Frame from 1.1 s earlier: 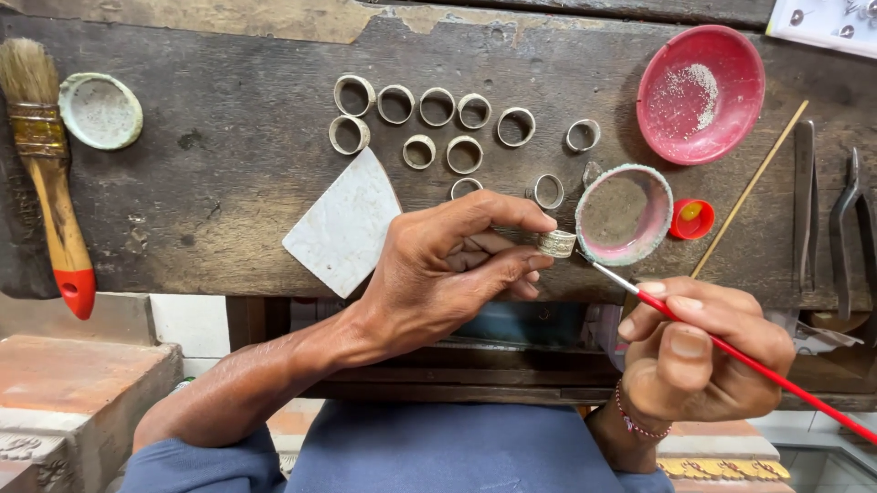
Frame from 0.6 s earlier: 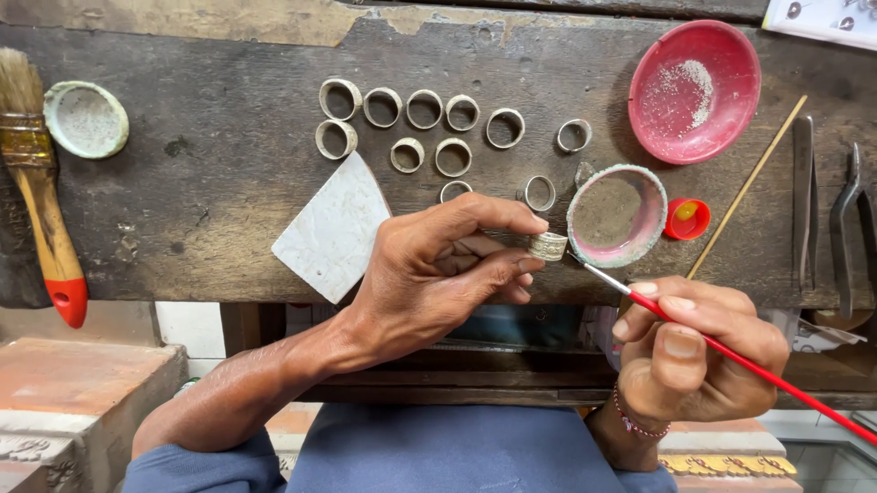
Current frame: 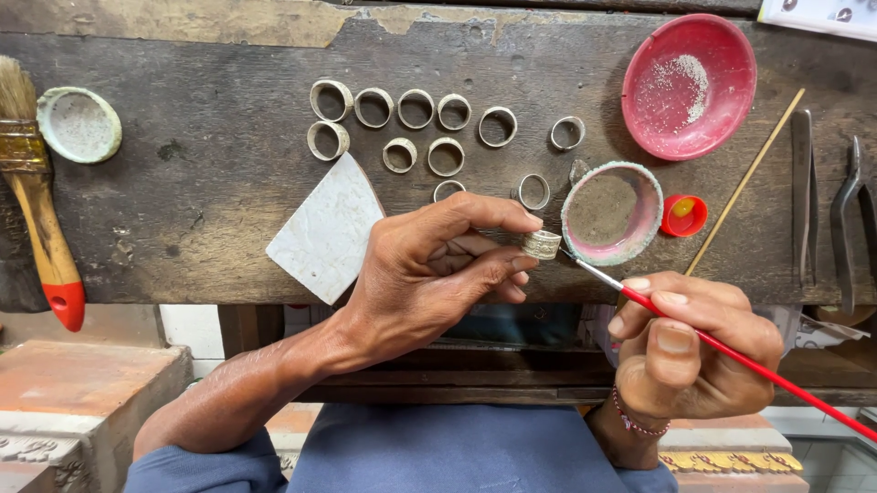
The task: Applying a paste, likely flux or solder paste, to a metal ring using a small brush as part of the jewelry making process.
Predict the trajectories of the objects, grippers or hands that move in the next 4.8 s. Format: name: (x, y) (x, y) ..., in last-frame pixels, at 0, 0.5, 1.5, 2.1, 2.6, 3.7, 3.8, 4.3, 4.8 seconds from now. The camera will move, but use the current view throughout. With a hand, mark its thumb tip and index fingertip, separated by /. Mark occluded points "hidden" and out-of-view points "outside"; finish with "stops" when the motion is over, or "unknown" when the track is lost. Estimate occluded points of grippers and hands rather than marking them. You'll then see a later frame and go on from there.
right hand: (675, 318)/(673, 305) (678, 320)/(677, 308) (674, 316)/(673, 307) (671, 313)/(672, 298) (692, 319)/(688, 303) (673, 321)/(673, 307) (672, 319)/(672, 305) (664, 315)/(665, 304) (673, 315)/(673, 302)

